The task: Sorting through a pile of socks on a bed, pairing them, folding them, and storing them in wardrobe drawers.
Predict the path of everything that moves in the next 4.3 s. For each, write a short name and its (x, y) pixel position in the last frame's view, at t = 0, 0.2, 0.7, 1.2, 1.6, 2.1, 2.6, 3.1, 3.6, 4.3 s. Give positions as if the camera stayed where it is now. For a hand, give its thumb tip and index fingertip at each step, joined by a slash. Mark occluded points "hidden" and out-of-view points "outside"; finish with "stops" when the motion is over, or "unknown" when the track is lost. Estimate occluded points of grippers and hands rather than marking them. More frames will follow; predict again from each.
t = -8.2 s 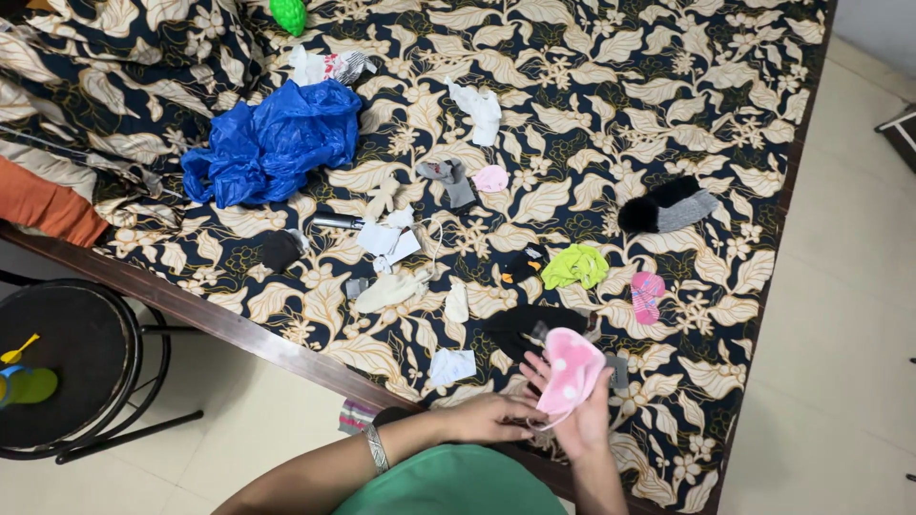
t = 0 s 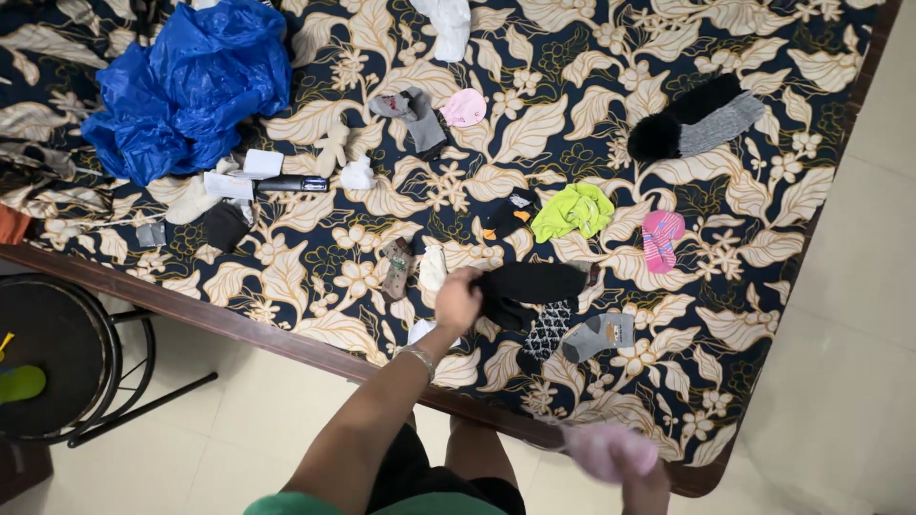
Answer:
pink polka-dot face mask: (608, 449) (595, 352) (567, 378) stops
brown cartoon-print sock: (396, 267) (389, 261) (383, 260) (486, 349) (483, 474) outside outside outside (483, 514) outside
brown cartoon-print sock: (588, 278) (588, 278) (587, 289) (590, 383) outside outside outside outside outside outside
left hand: (470, 291)/(471, 274) (404, 271)/(392, 262) (381, 256)/(378, 246) (475, 313)/(479, 287) (484, 356)/(488, 362) (492, 506)/(501, 452) outside/(490, 497) (459, 478)/(440, 471) outside outside
right hand: (621, 436)/(627, 432) (607, 356)/(625, 343) (593, 287)/(597, 275) (600, 358)/(608, 338) (491, 467)/(506, 450) (523, 506)/(542, 425) (496, 491)/(498, 461) outside/(493, 450) (489, 477)/(492, 437) (487, 512)/(494, 443)

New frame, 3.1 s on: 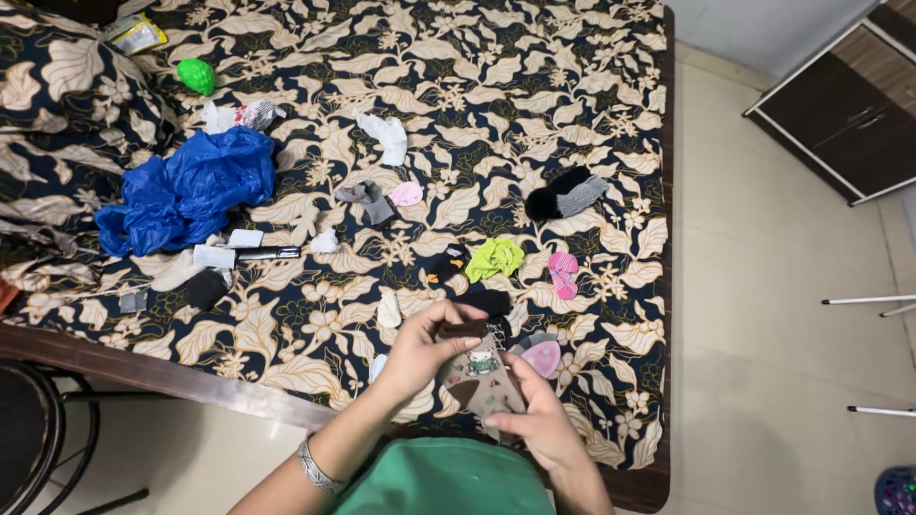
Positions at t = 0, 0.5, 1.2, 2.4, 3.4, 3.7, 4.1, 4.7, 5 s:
brown cartoon-print sock: (479, 372) (493, 354) (485, 350) (494, 355) (505, 366) (501, 385) (492, 420) (515, 439) (524, 459)
brown cartoon-print sock: (482, 372) (496, 355) (489, 349) (497, 354) (508, 366) (504, 384) (495, 418) (519, 435) (529, 455)
left hand: (474, 344)/(461, 338) (485, 376)/(487, 349) (479, 368)/(478, 353) (492, 346)/(500, 339) (496, 352)/(515, 351) (500, 375)/(493, 369) (497, 396)/(517, 370) (519, 414)/(517, 401) (512, 441)/(499, 427)
right hand: (490, 424)/(493, 355) (492, 381)/(490, 353) (494, 386)/(493, 343) (497, 386)/(501, 361) (513, 385)/(524, 342) (510, 396)/(518, 389) (506, 428)/(525, 380) (517, 438)/(532, 399) (515, 436)/(536, 427)

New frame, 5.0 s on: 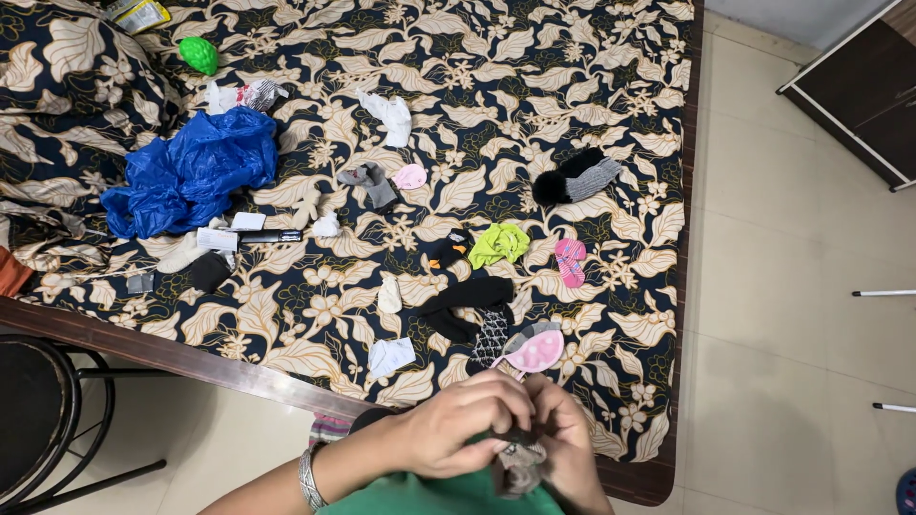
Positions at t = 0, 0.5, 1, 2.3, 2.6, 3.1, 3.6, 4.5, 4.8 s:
brown cartoon-print sock: (518, 462) (549, 438) (523, 436) (518, 426) (529, 394) (528, 394) (416, 336) (317, 432) (336, 417)
brown cartoon-print sock: (520, 462) (550, 438) (525, 436) (519, 425) (531, 393) (530, 393) (416, 336) (317, 432) (336, 417)
left hand: (505, 444)/(493, 429) (526, 407)/(516, 401) (525, 454)/(524, 414) (493, 444)/(500, 423) (516, 386)/(519, 370) (512, 372)/(510, 329) (430, 345)/(422, 324) (302, 411)/(324, 411) (326, 394)/(345, 392)
right hand: (515, 433)/(536, 424) (564, 404)/(564, 411) (532, 423)/(535, 393) (534, 444)/(558, 453) (549, 392)/(561, 409) (555, 392)/(571, 396) (575, 374)/(584, 363) (525, 353)/(526, 358) (529, 359)/(531, 357)

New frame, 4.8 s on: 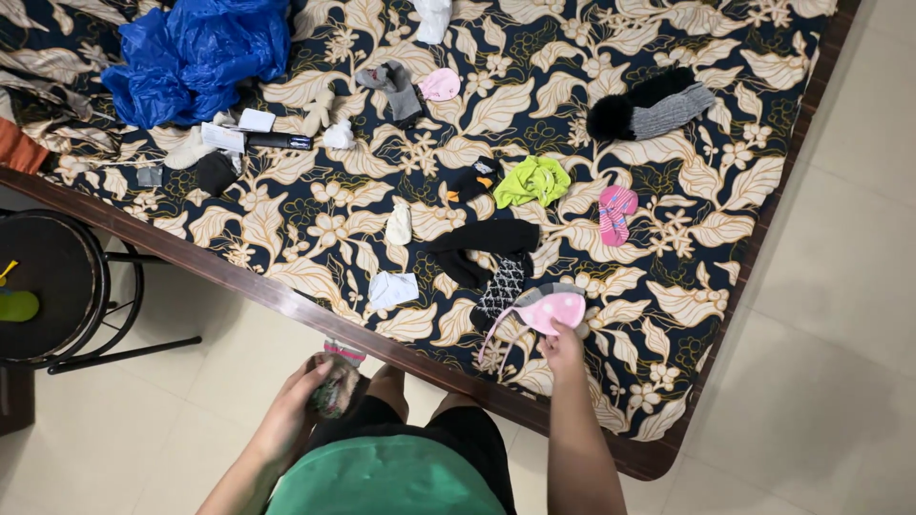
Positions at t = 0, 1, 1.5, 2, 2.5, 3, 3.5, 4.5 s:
pink polka-dot face mask: (552, 312) (635, 367) (628, 379) stops
brown cartoon-print sock: (334, 388) (343, 410) (334, 424) (371, 419) (393, 402) (269, 274) (451, 359) (555, 463)
brown cartoon-print sock: (334, 388) (343, 410) (334, 424) (371, 419) (393, 402) (269, 274) (451, 359) (555, 463)
grey sock with orange motif: (545, 293) (545, 293) (552, 328) (493, 344) (381, 390) (252, 242) (189, 166) (189, 166)
left hand: (323, 366)/(345, 360) (342, 389)/(359, 384) (330, 402)/(347, 400) (375, 397)/(396, 383) (404, 380)/(423, 363) (254, 251)/(276, 234) (452, 342)/(461, 344) (406, 294)/(414, 279)
right hand: (552, 318)/(555, 316) (580, 345)/(589, 339) (559, 318)/(564, 312) (568, 325)/(529, 322) (492, 369)/(475, 364) (541, 383)/(531, 374) (516, 400)/(511, 384) (556, 449)/(554, 439)

